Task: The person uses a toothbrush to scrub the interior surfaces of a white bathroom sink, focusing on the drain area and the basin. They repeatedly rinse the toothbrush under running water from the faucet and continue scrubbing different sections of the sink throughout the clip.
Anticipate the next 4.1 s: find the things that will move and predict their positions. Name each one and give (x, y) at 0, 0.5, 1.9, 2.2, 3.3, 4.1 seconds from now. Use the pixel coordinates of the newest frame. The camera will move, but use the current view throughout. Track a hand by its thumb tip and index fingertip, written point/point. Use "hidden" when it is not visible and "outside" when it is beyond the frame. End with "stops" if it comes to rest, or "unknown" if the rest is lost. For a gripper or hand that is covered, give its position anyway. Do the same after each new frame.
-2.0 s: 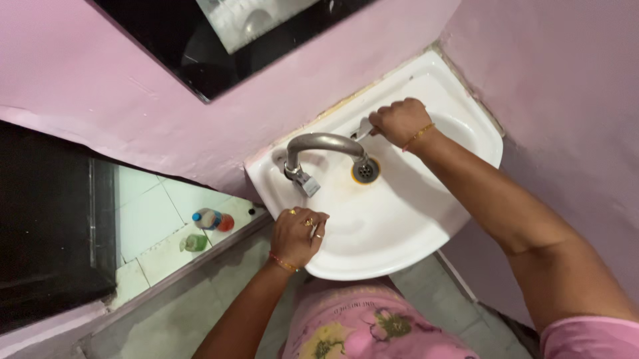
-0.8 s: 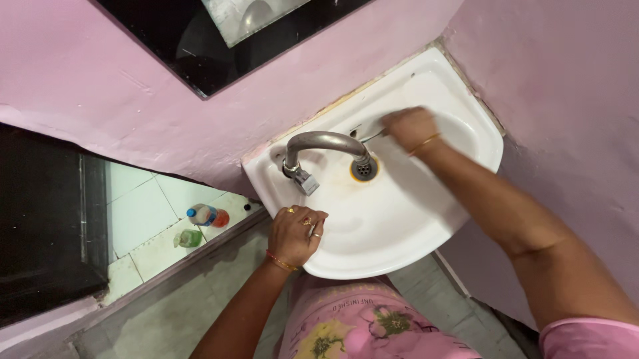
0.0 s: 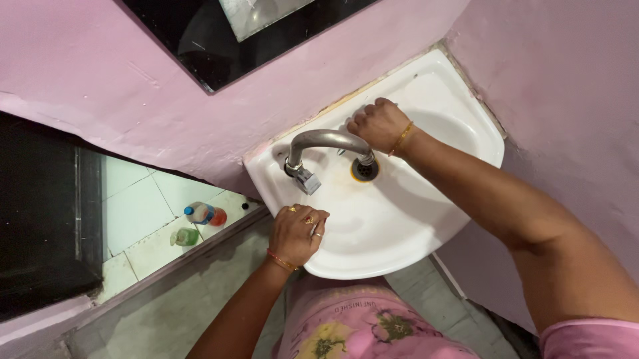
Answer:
blue toothbrush: (343, 151) hidden (373, 135) (387, 135) hidden (378, 129)
right hand: (364, 132)/(364, 124) (365, 127)/(370, 122) (385, 126)/(384, 120) (395, 129)/(396, 124) (373, 131)/(373, 127) (386, 124)/(390, 115)

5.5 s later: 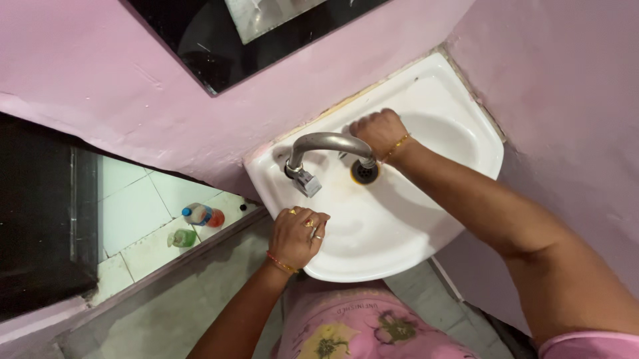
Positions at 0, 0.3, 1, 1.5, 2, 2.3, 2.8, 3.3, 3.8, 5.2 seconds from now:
blue toothbrush: (344, 155) (372, 167) (357, 175) (356, 201) (371, 181) (364, 179) (395, 150) (391, 160) (409, 153) (467, 174)
right hand: (365, 138)/(368, 135) (376, 167)/(378, 164) (366, 179)/(374, 182) (372, 193)/(369, 191) (381, 185)/(384, 185) (374, 184)/(378, 185) (402, 160)/(412, 156) (397, 161)/(403, 160) (428, 158)/(427, 156) (486, 209)/(494, 195)

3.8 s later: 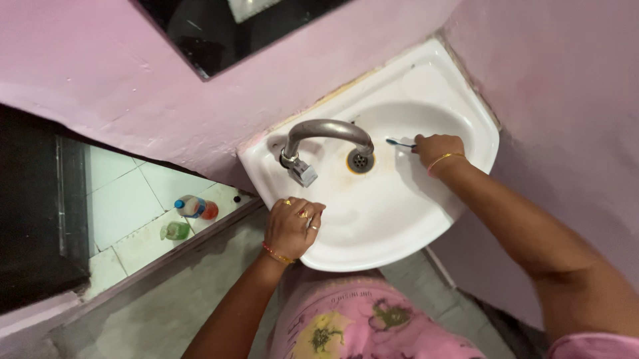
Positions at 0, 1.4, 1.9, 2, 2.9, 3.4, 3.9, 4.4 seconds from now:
blue toothbrush: (405, 146) (463, 166) (411, 195) (373, 222) (387, 188) (407, 162) (401, 167) (351, 179)
left hand: (320, 214)/(322, 209) (324, 216)/(326, 215) (328, 217)/(330, 212) (326, 223)/(329, 214) (323, 263)/(327, 245) (332, 256)/(332, 237) (341, 253)/(335, 232) (341, 254)/(334, 233)
right hand: (424, 150)/(423, 149) (481, 201)/(489, 187) (438, 222)/(421, 203) (387, 227)/(400, 226) (408, 192)/(398, 185) (420, 162)/(420, 157) (415, 164)/(422, 158) (367, 174)/(371, 172)

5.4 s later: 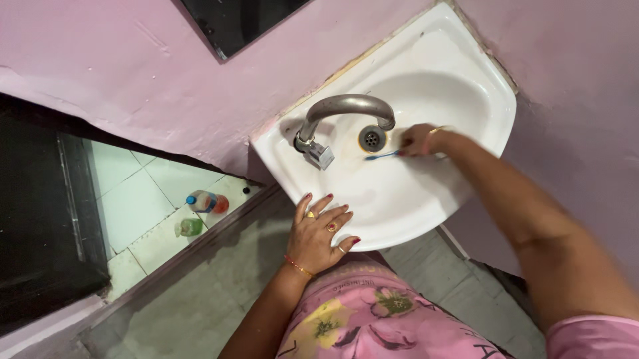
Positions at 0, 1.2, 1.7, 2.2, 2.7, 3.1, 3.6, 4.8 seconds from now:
blue toothbrush: (386, 155) (423, 138) (413, 142) (392, 136) (370, 132) (364, 106) (380, 91) (425, 85)
right hand: (398, 156)/(406, 150) (432, 142)/(441, 139) (416, 149)/(421, 146) (396, 140)/(400, 136) (370, 139)/(367, 130) (380, 129)/(382, 122) (384, 108)/(387, 111) (430, 98)/(430, 103)

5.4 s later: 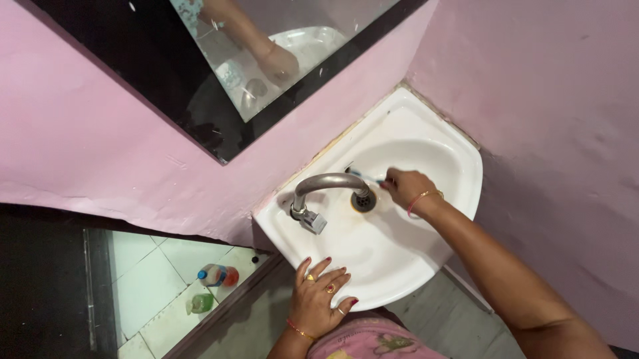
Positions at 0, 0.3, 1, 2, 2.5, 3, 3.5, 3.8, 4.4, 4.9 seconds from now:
blue toothbrush: (370, 178) (401, 129) (355, 162) (325, 264) (331, 267) (366, 307) (380, 306) (355, 296) (433, 244) (404, 243)
left hand: (356, 300)/(347, 278) (356, 300)/(347, 279) (353, 296)/(345, 275) (310, 294)/(309, 278) (293, 294)/(293, 279) (302, 297)/(297, 276) (324, 317)/(322, 293) (323, 316)/(322, 294) (324, 314)/(324, 293) (338, 299)/(337, 279)
right hand: (385, 179)/(392, 180) (405, 138)/(407, 142) (365, 169)/(375, 169) (344, 278)/(337, 261) (347, 280)/(343, 266) (388, 321)/(382, 308) (404, 331)/(391, 311) (376, 315)/(368, 299) (449, 264)/(443, 255) (425, 239)/(419, 229)

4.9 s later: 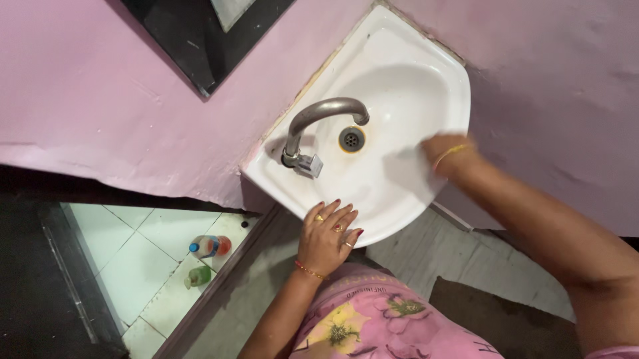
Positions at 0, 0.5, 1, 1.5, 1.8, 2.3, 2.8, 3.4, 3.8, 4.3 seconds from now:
blue toothbrush: (413, 171) (388, 175) (424, 108) (485, 109) (481, 95) (460, 79) (441, 84) (381, 73) (380, 78) (389, 52)
right hand: (432, 164)/(424, 156) (414, 166)/(404, 165) (451, 137)/(442, 118) (503, 120)/(495, 117) (498, 102)/(492, 98) (469, 87)/(468, 85) (444, 95)/(445, 93) (395, 85)/(388, 79) (393, 89)/(391, 84) (403, 62)/(400, 56)

